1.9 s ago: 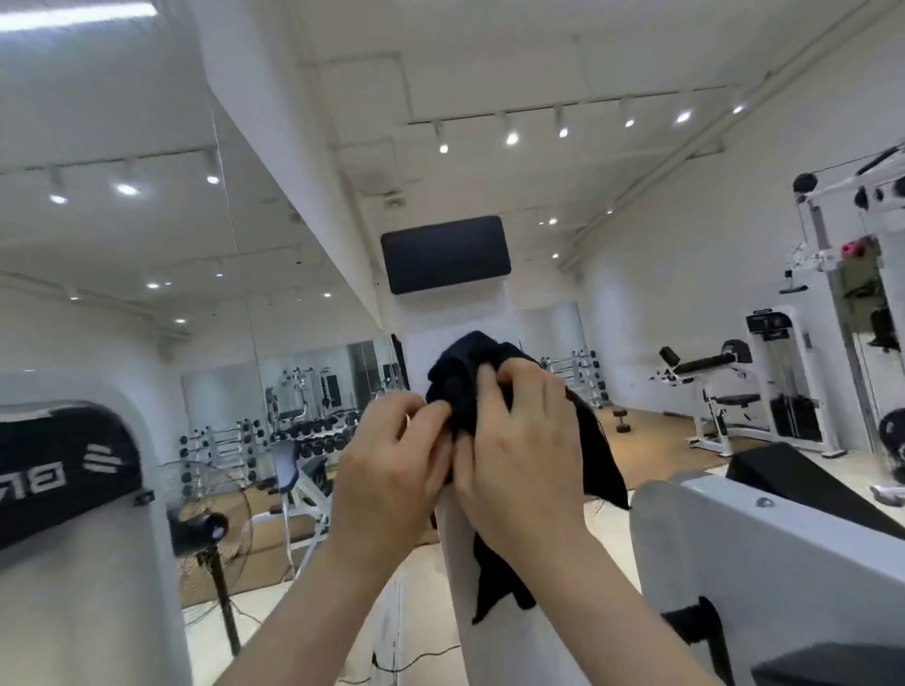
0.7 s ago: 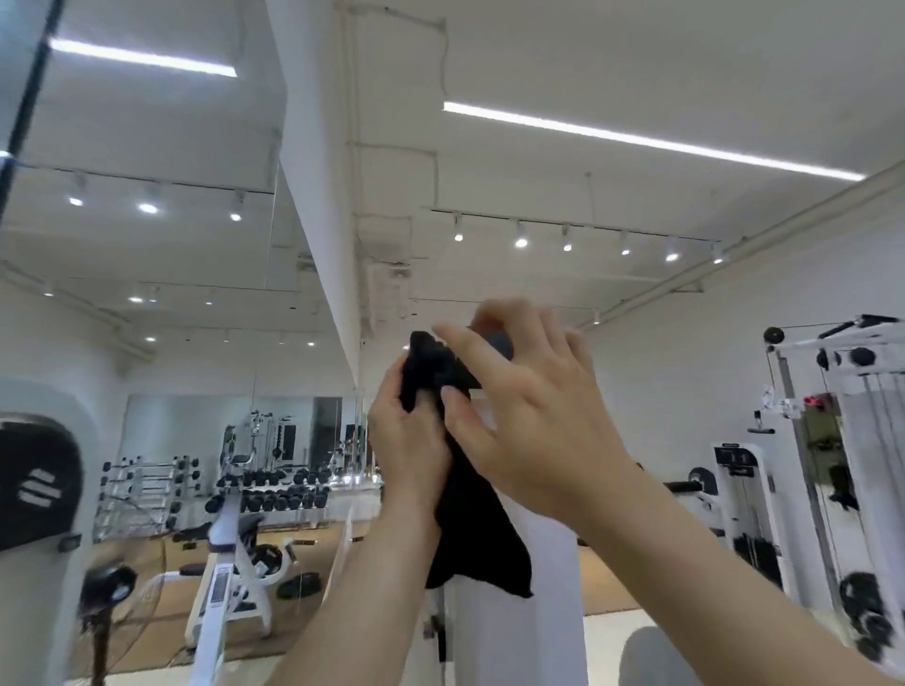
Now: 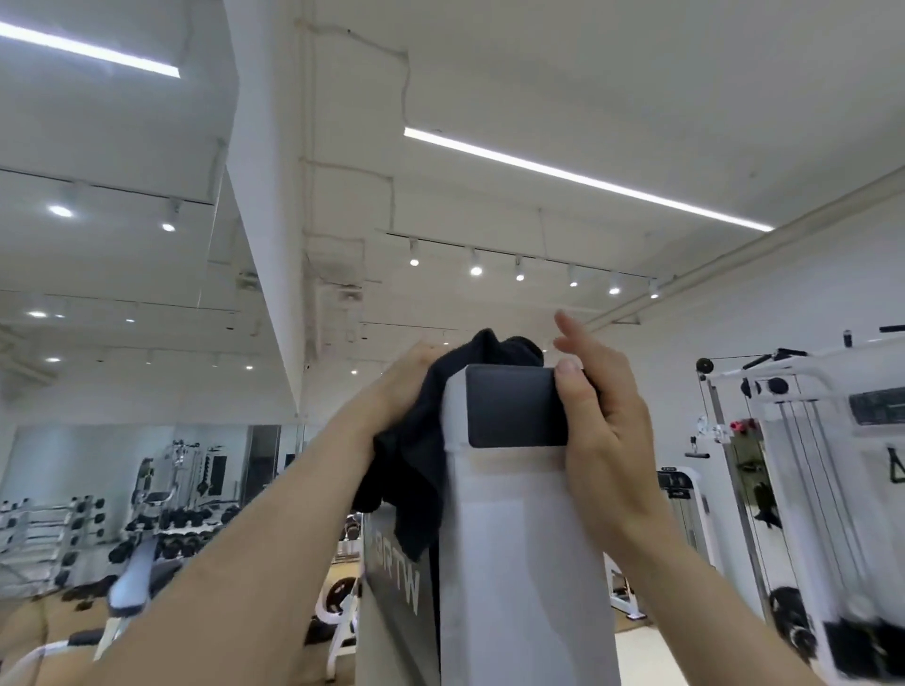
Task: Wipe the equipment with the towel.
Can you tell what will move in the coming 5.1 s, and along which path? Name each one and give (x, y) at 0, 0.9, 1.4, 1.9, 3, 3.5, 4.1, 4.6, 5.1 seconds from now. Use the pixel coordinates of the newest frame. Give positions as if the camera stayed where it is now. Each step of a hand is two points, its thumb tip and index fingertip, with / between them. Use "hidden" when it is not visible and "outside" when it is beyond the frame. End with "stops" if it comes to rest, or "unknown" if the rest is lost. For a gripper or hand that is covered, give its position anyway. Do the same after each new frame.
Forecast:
black towel: (424, 424) (563, 429) (606, 486) (517, 564) outside outside outside outside outside
left hand: (453, 352)/(468, 374) (629, 409)/(646, 429) (681, 646)/(642, 619) (473, 541)/(482, 457) outside outside outside outside outside
right hand: (569, 362)/(555, 311) (608, 390)/(581, 366) (678, 542)/(657, 502) (554, 559)/(546, 477) outside outside outside outside outside

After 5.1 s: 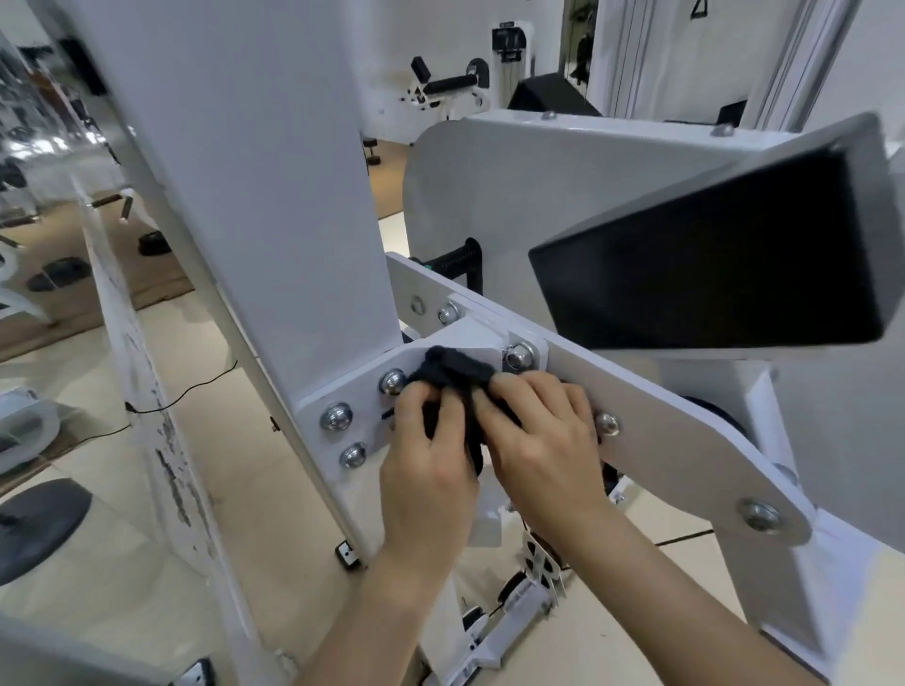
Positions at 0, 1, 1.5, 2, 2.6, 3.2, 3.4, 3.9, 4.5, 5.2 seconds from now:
black towel: (455, 385) (595, 439) (661, 493) (701, 530) (781, 545) (883, 481) (808, 417) (842, 623) (819, 633) (730, 570)
left hand: (447, 419)/(449, 389) (608, 465)/(576, 400) (676, 501)/(630, 426) (697, 529)/(656, 472) (796, 578)/(743, 506) outside (804, 443)/(778, 384) (842, 679)/(832, 629) outside/(820, 654) (808, 666)/(732, 573)
right hand: (489, 399)/(478, 399) (625, 411)/(626, 423) (679, 452)/(702, 484) (756, 507)/(747, 527) (854, 575)/(815, 538) outside (780, 457)/(797, 373) (832, 675)/(842, 592) (822, 685)/(799, 626) (767, 630)/(744, 604)

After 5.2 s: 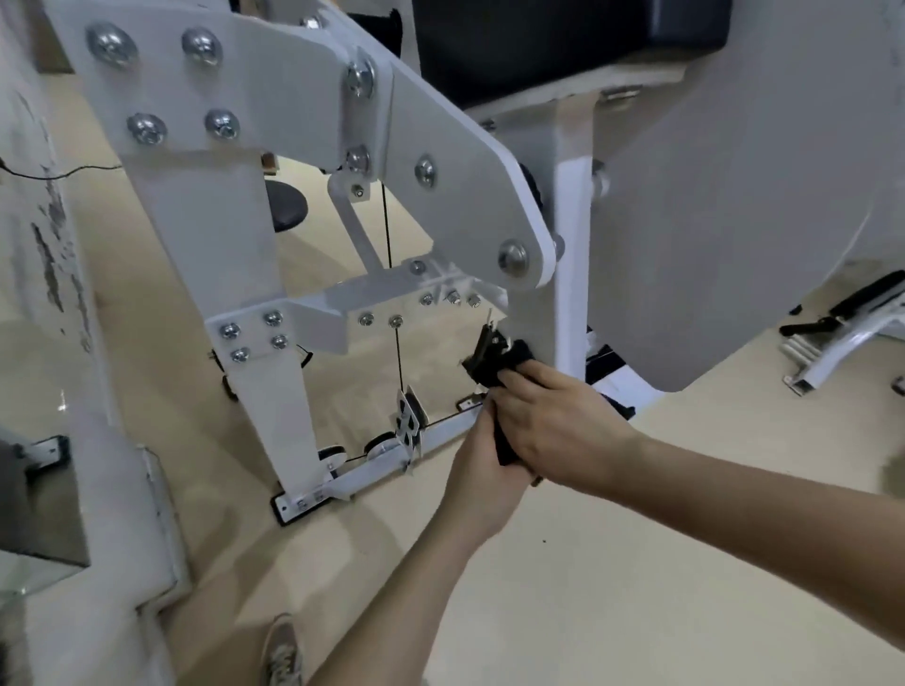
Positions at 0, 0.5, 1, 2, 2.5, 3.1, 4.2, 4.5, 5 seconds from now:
black towel: (512, 382) (539, 417) (485, 455) (223, 295) (230, 290) (253, 353) (257, 353) (256, 334) (280, 340)
left hand: (538, 457)/(515, 389) (554, 468)/(569, 426) (474, 481)/(489, 464) (208, 313)/(208, 292) (208, 297)/(213, 271) (241, 362)/(242, 335) (219, 339)/(204, 324) (216, 339)/(201, 316) (225, 358)/(205, 339)
right hand: (515, 421)/(514, 414) (582, 459)/(575, 423) (494, 492)/(497, 460) (231, 282)/(223, 267) (250, 287)/(235, 262) (256, 362)/(246, 335) (266, 364)/(251, 352) (264, 355)/(245, 331) (306, 358)/(291, 324)

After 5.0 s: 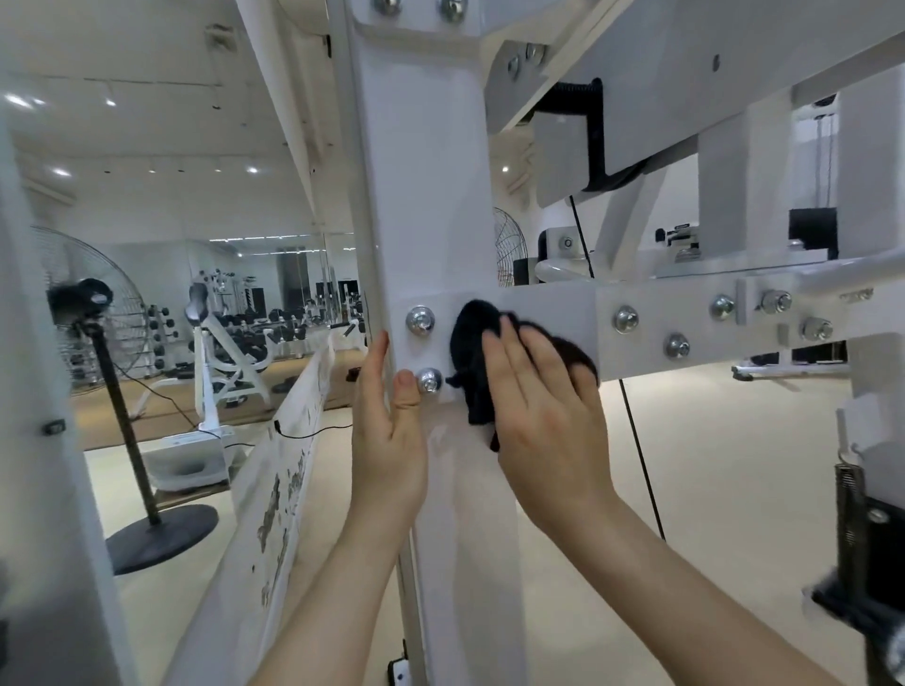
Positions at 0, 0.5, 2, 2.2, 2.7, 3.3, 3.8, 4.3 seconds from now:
black towel: (488, 361) (527, 379) (475, 554) (476, 574) (489, 635) (479, 668) outside outside
left hand: (408, 368)/(387, 327) (408, 394)/(383, 344) (458, 545)/(417, 515) (454, 559)/(418, 538) (487, 661)/(422, 600) outside/(426, 638) outside outside
right hand: (529, 389)/(504, 340) (541, 418)/(512, 386) (479, 603)/(479, 529) (469, 572)/(498, 507) (486, 626)/(516, 556) (466, 642)/(527, 574) outside outside

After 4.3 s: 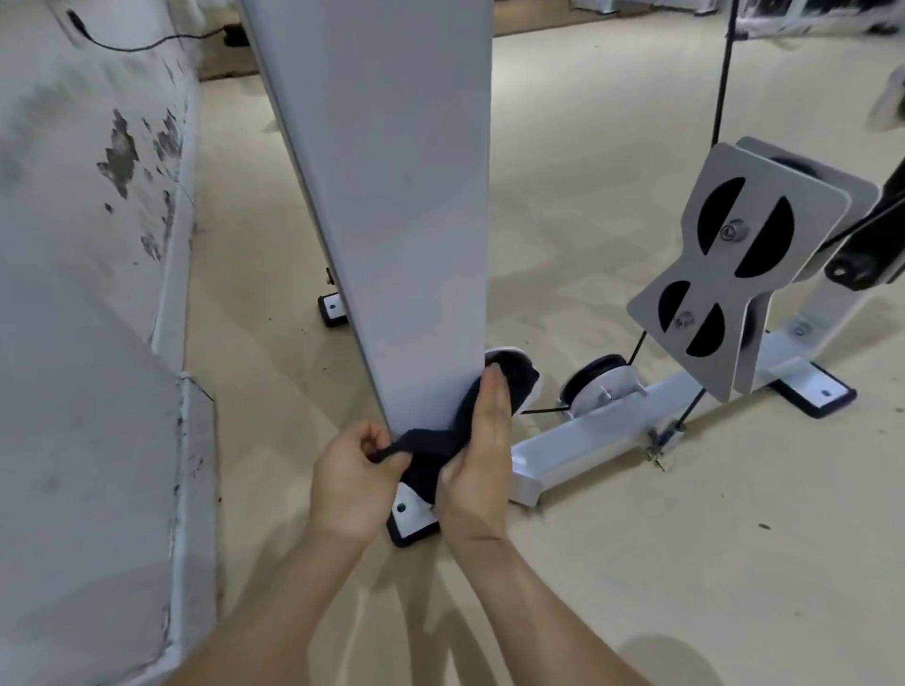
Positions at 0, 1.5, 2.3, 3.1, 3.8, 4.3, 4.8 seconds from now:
black towel: (452, 431) (512, 419) (526, 440) (584, 435) (574, 419) (605, 350) (556, 390)
left hand: (404, 453)/(386, 461) (469, 457)/(467, 441) (489, 505)/(508, 456) (485, 527)/(495, 466) (552, 468)/(550, 465) (621, 367)/(616, 322) (644, 364)/(614, 361)
right hand: (467, 436)/(487, 370) (478, 325)/(475, 359) (525, 503)/(510, 483) (552, 482)/(546, 443) (591, 426)/(569, 407) (608, 448)/(620, 393) (629, 451)/(616, 404)

